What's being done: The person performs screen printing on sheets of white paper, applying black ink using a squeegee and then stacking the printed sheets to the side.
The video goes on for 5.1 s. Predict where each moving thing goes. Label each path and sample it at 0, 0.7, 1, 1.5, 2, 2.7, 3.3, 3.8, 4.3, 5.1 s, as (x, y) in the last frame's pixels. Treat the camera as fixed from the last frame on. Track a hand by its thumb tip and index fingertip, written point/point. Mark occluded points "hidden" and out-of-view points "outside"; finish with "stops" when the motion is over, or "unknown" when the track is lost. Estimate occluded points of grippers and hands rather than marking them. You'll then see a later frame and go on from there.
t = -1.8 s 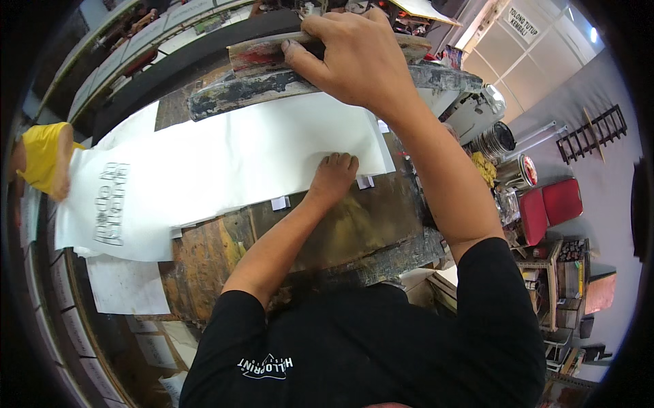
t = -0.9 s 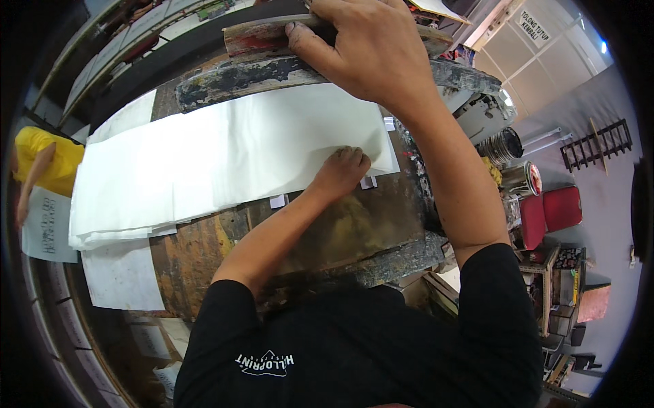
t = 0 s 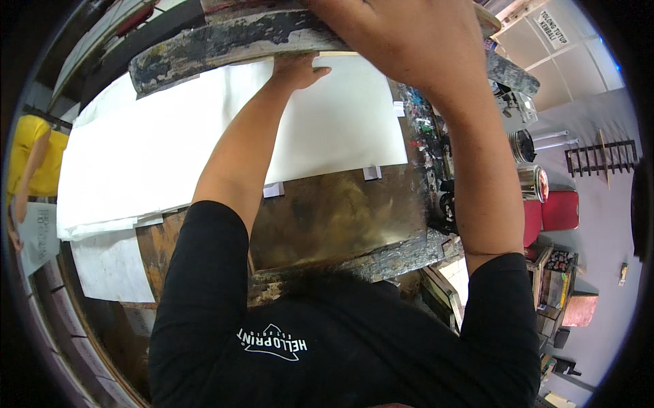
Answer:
wooden squeegee: (342, 43) (342, 107) (344, 106) (347, 76) (330, 188) (309, 74) (342, 25) outside outside (330, 17)
ink-stained screen printing frame: (327, 33) (321, 108) (332, 118) (332, 109) (324, 115) (320, 116) (334, 66) (314, 22) (336, 14) (330, 56)
white sheet: (319, 117) (295, 178) (304, 166) (300, 152) hidden hidden (310, 131) (284, 106) (134, 195) (134, 195)
white sheet: hidden hidden hidden hidden hidden hidden hidden (306, 167) (311, 124) (301, 152)
left hand: (329, 65)/(318, 39) (258, 183)/(201, 120) (262, 192)/(249, 163) (256, 177)/(240, 147) (283, 222)/(236, 180) (281, 230)/(233, 185) (287, 189)/(232, 150) (222, 152)/(194, 135) (348, 164)/(343, 136) (293, 143)/(240, 104)
right hand: outside/(362, 2) (297, 123)/(318, 49) (304, 124)/(325, 86) (304, 81)/(337, 64) (320, 209)/(313, 184) (286, 83)/(297, 71) (302, 22)/(346, 21) outside outside (282, 13)/(331, 10)

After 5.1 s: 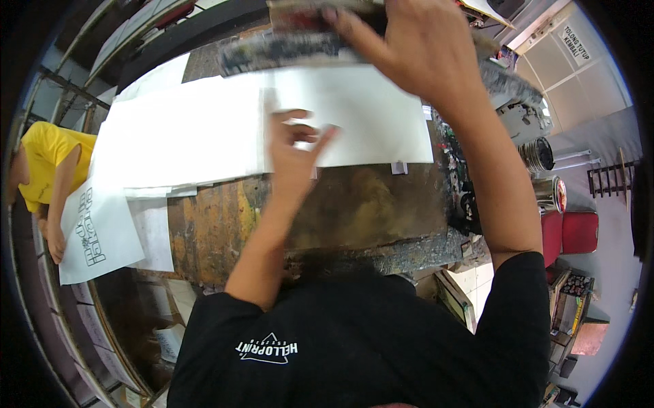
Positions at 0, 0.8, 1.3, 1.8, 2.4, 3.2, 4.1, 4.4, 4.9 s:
wooden squeegee: (373, 20) (348, 58) (370, 148) (382, 12) (373, 13) hidden (367, 7) outside (340, 36)
ink-stained screen printing frame: (373, 51) (357, 111) (357, 99) (351, 44) (366, 47) (340, 39) (384, 38) (378, 21) (369, 24)
white sheet: (349, 116) hidden hidden (330, 110) (207, 123) (203, 100) stops
white sheet: hidden hidden hidden hidden (337, 114) (338, 105) (358, 113) stops
left hand: (337, 128)/(292, 90) (312, 215)/(274, 170) (310, 193)/(273, 156) (340, 188)/(294, 150) (158, 151)/(135, 141) (294, 176)/(299, 167) (389, 152)/(384, 129) (387, 145)/(382, 126) (396, 156)/(393, 131)
right hand: (337, 15)/(373, 15) (328, 65)/(336, 57) (351, 158)/(363, 140) (365, 17)/(389, 4) (350, 12)/(393, 28) outside/(375, 13) outside/(385, 4) outside outside

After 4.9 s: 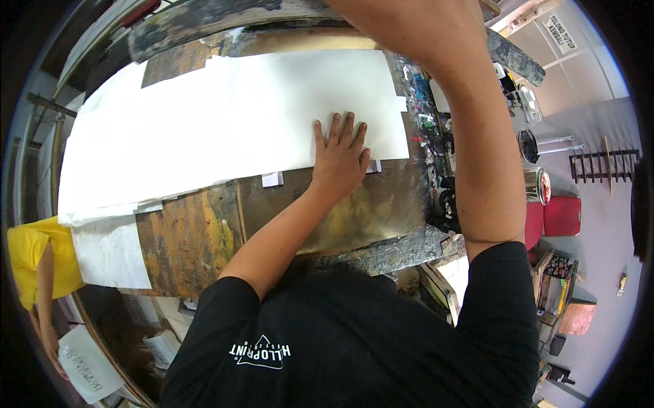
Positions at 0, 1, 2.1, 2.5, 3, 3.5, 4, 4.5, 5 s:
wooden squeegee: (296, 26) (318, 58) (328, 1) outside outside outside outside hidden hidden
ink-stained screen printing frame: (327, 10) (325, 106) (310, 46) (325, 35) (350, 20) (354, 20) (355, 40) (332, 5) (315, 23)
white sheet: (319, 110) hidden (307, 117) (270, 110) (162, 140) (162, 140) (162, 140) hidden hidden
white sheet: hidden hidden hidden hidden (317, 110) (324, 112) (319, 116) (321, 108) (305, 121)
left hand: (365, 151)/(361, 125) (280, 220)/(237, 174) (303, 186)/(249, 149) (203, 139)/(178, 123) (391, 147)/(378, 126) (363, 141)/(359, 134) (368, 165)/(365, 133) (378, 200)/(368, 150) (373, 165)/(341, 105)
right hand: outside (293, 68)/(302, 54) outside outside outside outside outside outside outside

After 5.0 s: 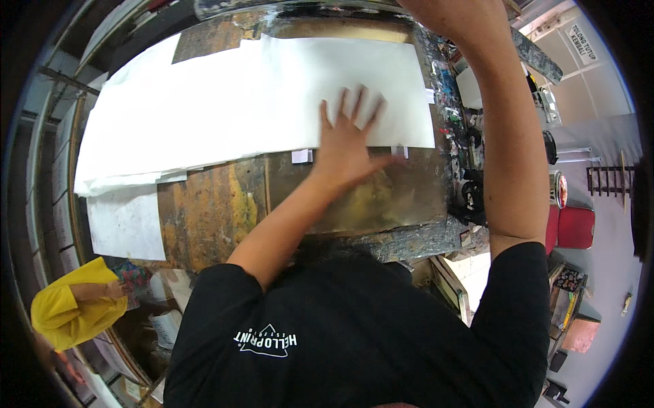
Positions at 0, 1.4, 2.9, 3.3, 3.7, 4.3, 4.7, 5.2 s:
wooden squeegee: hidden (372, 131) outside outside (391, 54) (350, 54) (352, 57) (382, 31)
ink-stained screen printing frame: (363, 6) (362, 87) outside outside (387, 60) (354, 89) (360, 89) (353, 35)
white sheet: (345, 94) hidden (171, 113) (171, 113) (171, 113) (171, 113) (171, 113) hidden
white sheet: hidden hidden (350, 93) (350, 95) (350, 124) (347, 120) (345, 117) (343, 114)
left hand: (401, 149)/(374, 90) (312, 178)/(264, 136) (359, 133)/(357, 102) (368, 145)/(361, 116) (312, 124)/(261, 80) (308, 197)/(266, 147) (307, 196)/(267, 147) (333, 145)/(277, 94)
right hand: outside (348, 139)/(362, 121) outside outside (347, 57)/(373, 22) (327, 62)/(335, 51) (329, 64)/(339, 51) (359, 35)/(376, 17)

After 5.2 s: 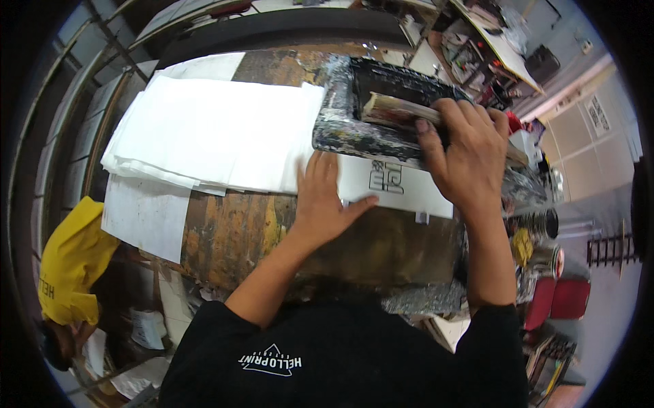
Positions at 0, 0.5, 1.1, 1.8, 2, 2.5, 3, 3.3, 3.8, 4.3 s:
wooden squeegee: (441, 122) (453, 45) (413, 200) (397, 100) (400, 151) (453, 106) (453, 80) (453, 86) (427, 61) hidden
ink-stained screen printing frame: (419, 120) (423, 72) (414, 157) (396, 157) (400, 160) (436, 123) (431, 107) (448, 114) (451, 103) (445, 87)
white sheet: (383, 178) (393, 146) (235, 140) stops
white sheet: hidden (433, 189) hidden hidden hidden (400, 173) (377, 147) (250, 151) (303, 135) (303, 135)
white sheet: hidden hidden hidden hidden hidden hidden hidden (412, 169) (394, 167) (403, 160)
left hand: (372, 205)/(333, 148) (363, 159)/(335, 131) (352, 227)/(322, 174) (335, 249)/(306, 195) (338, 241)/(310, 192) (371, 221)/(332, 169) (287, 178)/(270, 151) (252, 171)/(236, 149) (421, 202)/(417, 182) (421, 209)/(422, 187)
right hand: (424, 123)/(439, 109) (437, 34)/(455, 59) (398, 212)/(397, 184) (378, 99)/(383, 91) (379, 153)/(388, 141) (424, 106)/(450, 88) (427, 63)/(456, 80) (440, 72)/(461, 77) (429, 44)/(461, 57) (440, 21)/(467, 51)

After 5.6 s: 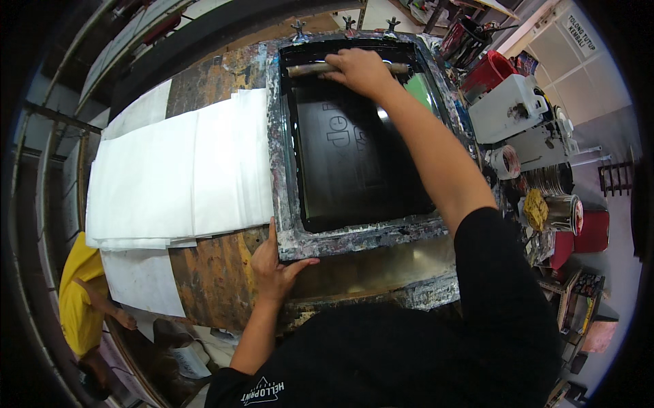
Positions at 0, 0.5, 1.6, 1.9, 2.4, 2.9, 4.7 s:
wooden squeegee: (347, 69) (393, 202) (375, 219) (353, 95) (387, 220) (400, 63) hidden
ink-stained screen printing frame: (363, 143) (384, 159) (365, 142) (359, 140) (374, 145) (349, 112) (387, 58)
white sheet: hidden hidden hidden hidden hidden (319, 201) (122, 253)
left hand: (317, 262)/(271, 217) (298, 232)/(250, 195) (318, 253)/(278, 213) (319, 260)/(275, 216) (320, 254)/(268, 210) (347, 238)/(289, 193) (401, 190)/(390, 158)
right hand: (324, 76)/(331, 64) (368, 215)/(383, 189) (364, 240)/(356, 217) (334, 106)/(335, 90) (373, 234)/(374, 207) (384, 71)/(405, 31) outside/(403, 2)

